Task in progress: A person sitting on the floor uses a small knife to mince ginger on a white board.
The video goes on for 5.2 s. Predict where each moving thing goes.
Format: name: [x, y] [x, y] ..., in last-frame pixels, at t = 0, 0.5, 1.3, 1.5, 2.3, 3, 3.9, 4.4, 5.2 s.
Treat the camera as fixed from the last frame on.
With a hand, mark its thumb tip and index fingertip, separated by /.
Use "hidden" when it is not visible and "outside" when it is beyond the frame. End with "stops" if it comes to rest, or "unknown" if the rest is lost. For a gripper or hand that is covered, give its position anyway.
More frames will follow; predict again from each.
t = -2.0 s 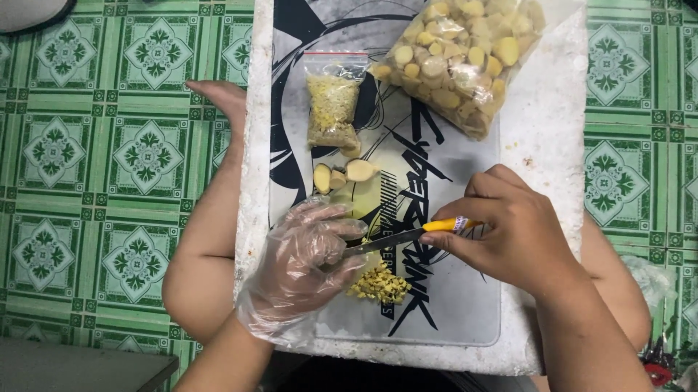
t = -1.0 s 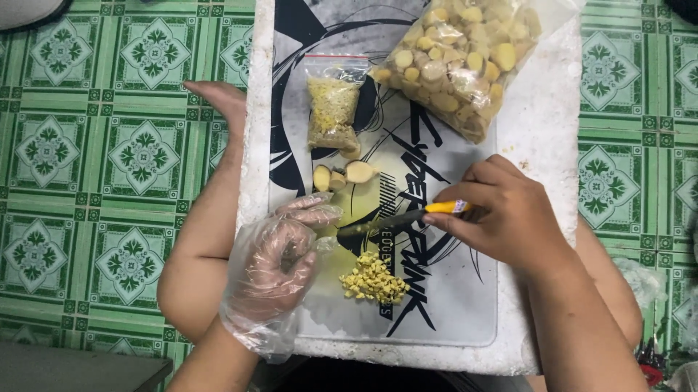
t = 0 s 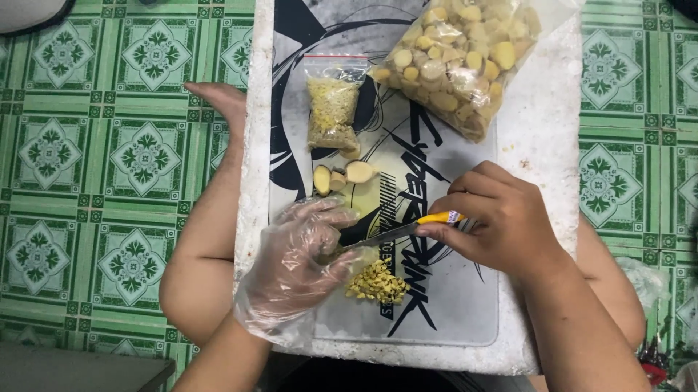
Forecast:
small knife with yellow handle: [404, 230] [403, 235] [440, 220] [432, 223] [422, 233] [427, 237] [418, 249] [405, 235] [399, 255]
left hand: [364, 254]/[343, 246] [370, 259]/[342, 258] [365, 267]/[361, 261] [356, 291]/[346, 273] [355, 319]/[359, 250] [350, 331]/[363, 240] [358, 278]/[314, 209] [373, 298]/[334, 216] [361, 332]/[329, 219]
right hand: [424, 228]/[435, 212] [423, 233]/[437, 215] [463, 220]/[475, 199] [462, 226]/[465, 205] [438, 236]/[453, 211] [441, 238]/[457, 213] [442, 248]/[452, 223] [424, 239]/[436, 223] [419, 256]/[430, 234]

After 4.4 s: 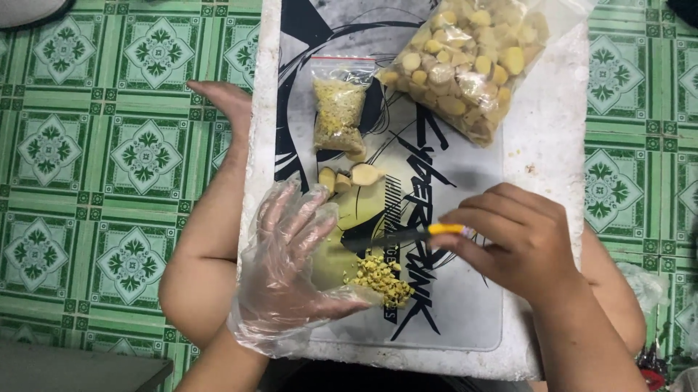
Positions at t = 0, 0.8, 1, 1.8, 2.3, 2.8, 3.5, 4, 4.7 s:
small knife with yellow handle: [411, 235] [404, 256] [399, 250] [374, 261] [371, 275] [425, 252] [401, 287] [412, 289] [428, 262]
pile of minced ginger: [382, 281] [382, 281] [382, 281] [382, 281] [382, 281] [382, 281] [369, 268] [377, 272] [374, 267]
left hand: [377, 299]/[339, 216] [366, 334]/[335, 219] [364, 359]/[333, 221] [193, 238]/[273, 130] [201, 89]/[199, 89] [207, 158]/[287, 111] [176, 304]/[249, 193] [242, 262]/[256, 206] [239, 313]/[286, 209]
right hand: [430, 240]/[443, 224] [425, 257]/[436, 235] [420, 254]/[430, 234] [405, 258]/[402, 237] [396, 256]/[390, 246] [442, 251]/[430, 240] [425, 276]/[411, 267] [452, 279]/[433, 272] [453, 254]/[439, 243]

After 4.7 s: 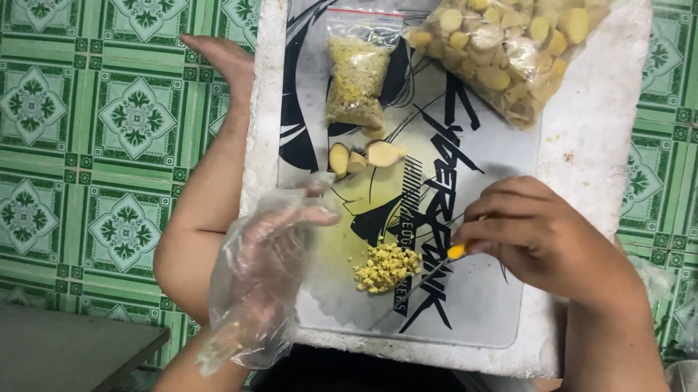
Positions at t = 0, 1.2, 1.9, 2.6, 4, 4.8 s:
small knife with yellow handle: [442, 258] [426, 260] [469, 259] [443, 273] [428, 200] [431, 233]
left hand: [235, 337]/[297, 208] [379, 291]/[386, 235] [366, 317]/[394, 244] [364, 319]/[396, 249] [323, 345]/[336, 195] [362, 335]/[397, 239]
right hand: [470, 251]/[456, 239] [473, 253]/[453, 241] [513, 260]/[503, 248] [485, 273]/[470, 258] [470, 203]/[456, 188] [469, 224]/[460, 211]

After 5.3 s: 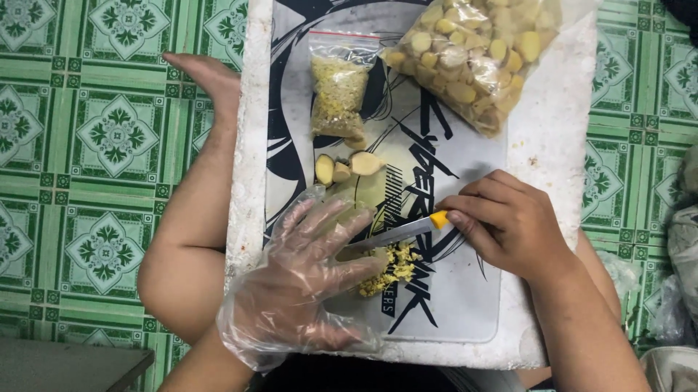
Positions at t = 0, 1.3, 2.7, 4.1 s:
small knife with yellow handle: [416, 229] [430, 292] [426, 304] [417, 308]
left hand: [367, 339]/[387, 261] [362, 290]/[355, 283] [366, 298]/[363, 286] [365, 302]/[363, 290]
right hand: [452, 214]/[445, 202] [448, 340]/[450, 300] [453, 354]/[445, 307] [445, 352]/[438, 310]

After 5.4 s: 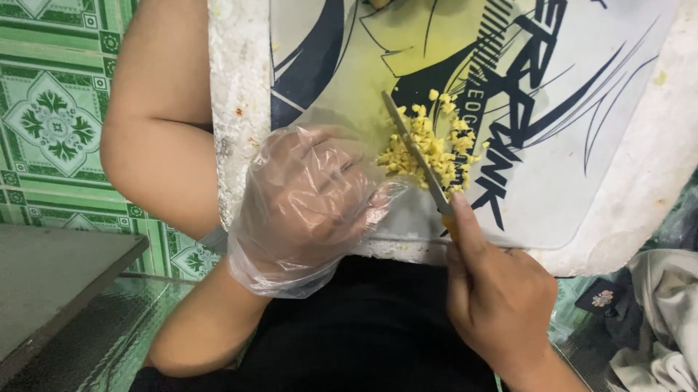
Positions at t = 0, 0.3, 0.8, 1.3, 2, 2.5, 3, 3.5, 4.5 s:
small knife with yellow handle: [434, 189] [429, 191] [422, 195] [417, 187] [499, 222] [496, 192] [475, 178] [531, 168] [449, 163]
pile of minced ginger: [430, 148] [428, 147] [426, 149] [430, 146] [426, 147] [430, 149] [431, 131] [444, 121] [423, 125]
left hand: [384, 184]/[373, 172] [380, 188]/[372, 180] [381, 194]/[376, 178] [399, 175]/[385, 169] [376, 190]/[388, 164] [355, 195]/[383, 163] [349, 194]/[359, 169] [379, 177]/[388, 133] [376, 189]/[397, 159]
right hand: [462, 250]/[459, 197] [460, 243]/[456, 200] [452, 243]/[442, 196] [449, 243]/[436, 184] [528, 261]/[540, 235] [548, 200]/[550, 180] [514, 193]/[523, 177] [550, 212]/[576, 197] [469, 228]/[479, 173]

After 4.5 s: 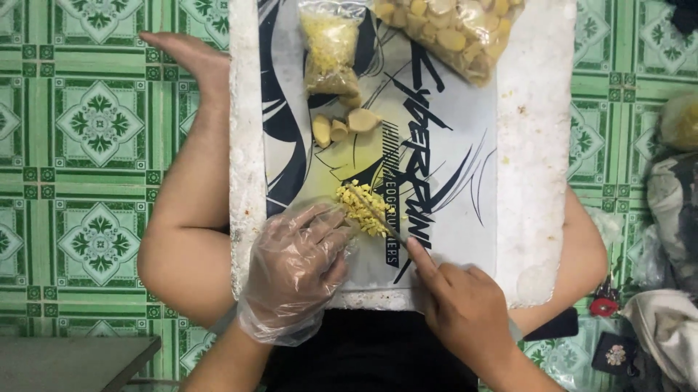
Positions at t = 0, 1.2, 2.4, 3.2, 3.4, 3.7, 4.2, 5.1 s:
small knife with yellow handle: [395, 233] [375, 244] [385, 215] [385, 225] [385, 220] [384, 210] [415, 205] [398, 204]
left hand: [342, 251]/[351, 229] [337, 249]/[345, 232] [349, 236]/[359, 217] [331, 227]/[335, 216] [328, 225]/[333, 213] [325, 219]/[321, 196] [334, 219]/[328, 188] [327, 224]/[312, 165]
right hand: [421, 280]/[412, 236] [401, 278]/[384, 238] [410, 266]/[398, 217] [410, 264]/[398, 221] [410, 266]/[397, 218] [411, 258]/[395, 207] [442, 248]/[433, 207] [443, 233]/[413, 201]

